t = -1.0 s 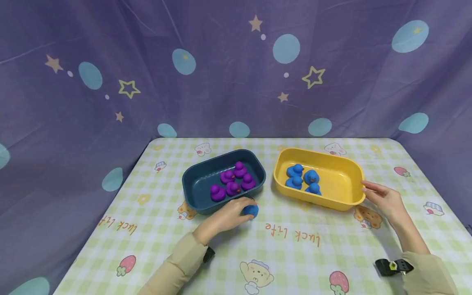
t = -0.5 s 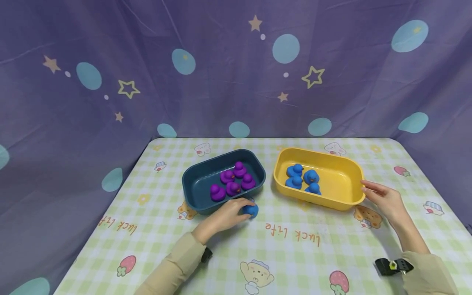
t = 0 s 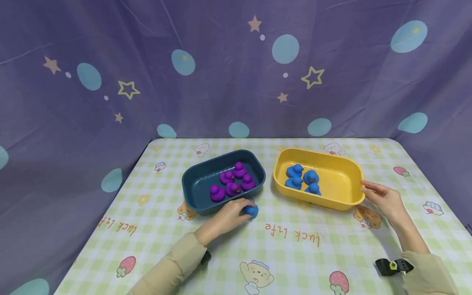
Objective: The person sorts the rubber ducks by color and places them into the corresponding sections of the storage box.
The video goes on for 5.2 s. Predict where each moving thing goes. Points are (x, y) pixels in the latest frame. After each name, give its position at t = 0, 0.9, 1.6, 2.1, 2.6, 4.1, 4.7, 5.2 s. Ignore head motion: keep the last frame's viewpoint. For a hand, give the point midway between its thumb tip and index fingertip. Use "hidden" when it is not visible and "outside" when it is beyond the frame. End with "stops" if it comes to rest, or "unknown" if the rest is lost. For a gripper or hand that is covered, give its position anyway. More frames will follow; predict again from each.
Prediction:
blue rubber duck: (251, 211) (254, 214) (262, 208) (269, 202) (281, 192) (321, 179) (328, 183) (329, 185)
left hand: (248, 210) (252, 213) (261, 207) (267, 200) (279, 190) (319, 176) (327, 178) (328, 182)

